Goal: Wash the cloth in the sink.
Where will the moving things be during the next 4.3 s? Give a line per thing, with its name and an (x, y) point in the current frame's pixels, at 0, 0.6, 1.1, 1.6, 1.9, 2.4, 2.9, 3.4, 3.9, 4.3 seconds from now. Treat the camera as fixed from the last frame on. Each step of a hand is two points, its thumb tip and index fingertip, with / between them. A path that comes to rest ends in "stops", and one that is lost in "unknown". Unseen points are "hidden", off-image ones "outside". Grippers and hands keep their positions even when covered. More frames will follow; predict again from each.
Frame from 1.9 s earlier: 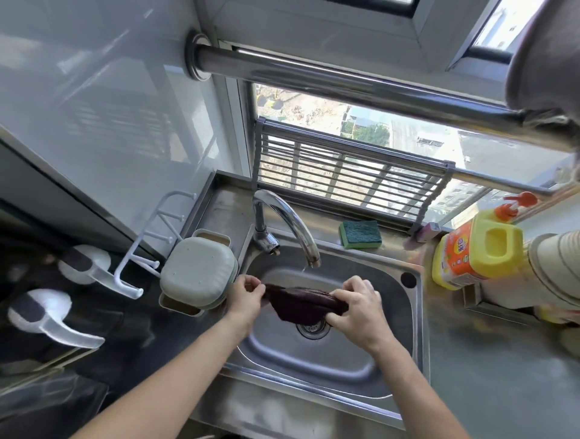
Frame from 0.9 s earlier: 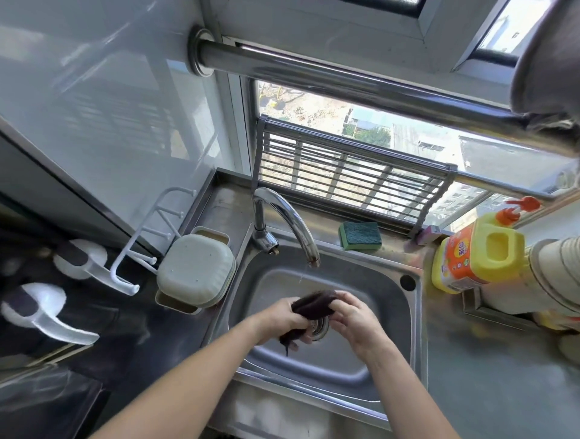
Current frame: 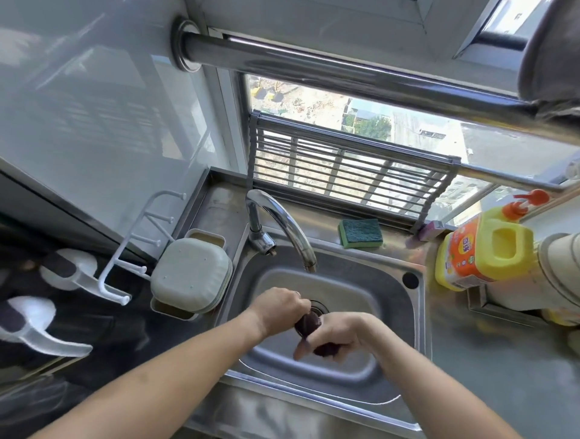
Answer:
dark brown cloth: (310, 326) (317, 311) (304, 322) (312, 325) (305, 323) (309, 314) (313, 310) (326, 323) (304, 319) (308, 319)
left hand: (294, 304)/(296, 308) (326, 334)/(314, 330) (300, 327)/(292, 315) (298, 302)/(299, 309) (290, 313)/(291, 312) (316, 334)/(309, 335) (321, 285)/(310, 319) (314, 316)/(314, 307) (294, 308)/(287, 310) (315, 330)/(297, 336)
right hand: (299, 358)/(306, 357) (326, 311)/(332, 307) (305, 329)/(311, 324) (307, 350)/(301, 363) (303, 346)/(313, 341) (314, 310)/(320, 306) (315, 302)/(322, 302) (323, 308)/(313, 319) (302, 342)/(311, 340) (318, 308)/(322, 309)

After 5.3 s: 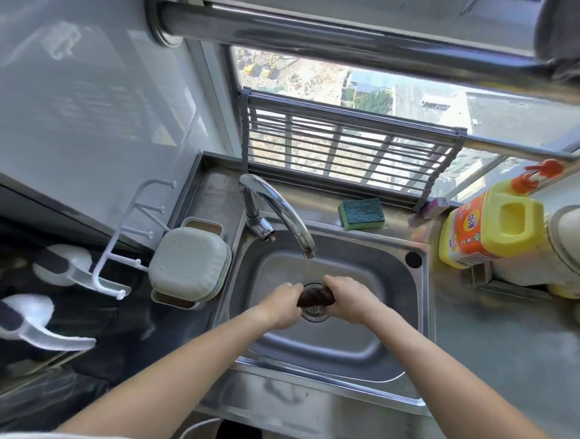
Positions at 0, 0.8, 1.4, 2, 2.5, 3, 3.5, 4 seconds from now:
dark brown cloth: (315, 297) (318, 294) (322, 292) (322, 289) (319, 298) (322, 286) (324, 284) (341, 280)
left hand: (299, 308)/(299, 301) (308, 301)/(301, 284) (298, 275)/(305, 271) (265, 265)/(276, 277) (263, 264)/(267, 263) (259, 253)/(266, 262) (276, 271)/(268, 250) (272, 244)/(272, 249)
right hand: (324, 305)/(327, 293) (336, 298)/(338, 293) (354, 300)/(348, 295) (377, 278)/(368, 286) (381, 277)/(375, 283) (385, 286)/(385, 290) (386, 293)/(386, 278) (411, 264)/(407, 264)

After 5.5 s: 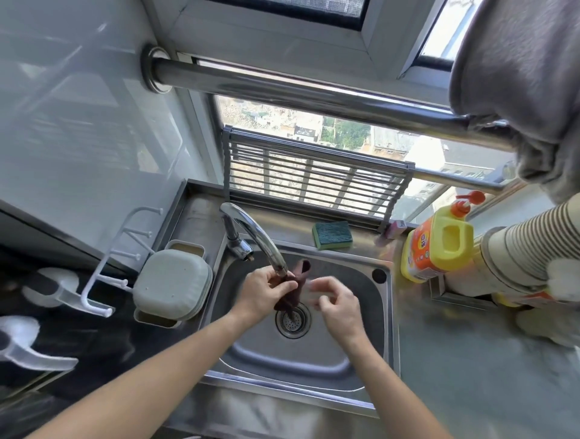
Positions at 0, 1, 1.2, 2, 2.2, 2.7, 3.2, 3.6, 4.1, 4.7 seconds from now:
dark brown cloth: (293, 286) (280, 298) (285, 284) (294, 293) (295, 293) (291, 299) (292, 296) (296, 294) (327, 311) (438, 325)
left hand: (297, 283)/(291, 279) (270, 279)/(272, 276) (261, 277)/(259, 273) (270, 274)/(266, 280) (274, 257)/(278, 273) (272, 283)/(266, 255) (276, 301)/(273, 293) (277, 289)/(276, 288) (311, 312)/(298, 298) (418, 317)/(411, 307)
right hand: (326, 302)/(310, 286) (308, 301)/(309, 291) (312, 298)/(312, 292) (319, 281)/(323, 281) (314, 271)/(320, 256) (317, 298)/(313, 270) (312, 301)/(317, 297) (318, 295)/(314, 288) (339, 308)/(341, 305) (455, 324)/(462, 325)

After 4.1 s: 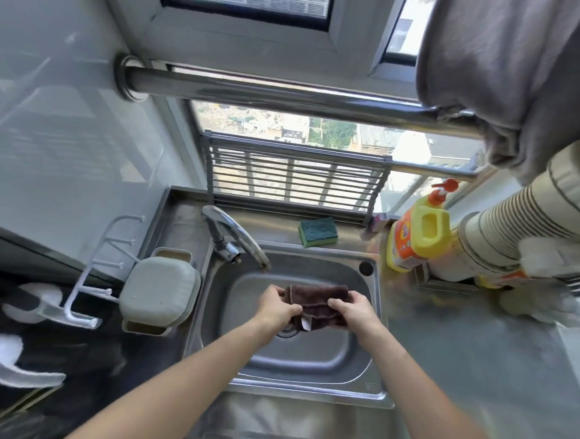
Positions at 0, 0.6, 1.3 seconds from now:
dark brown cloth: (317, 306) (426, 312) (425, 308)
left hand: (301, 308)/(288, 295) (406, 306)/(399, 296) (402, 324)/(410, 313)
right hand: (328, 303)/(331, 299) (442, 310)/(449, 310) (445, 327)/(442, 312)

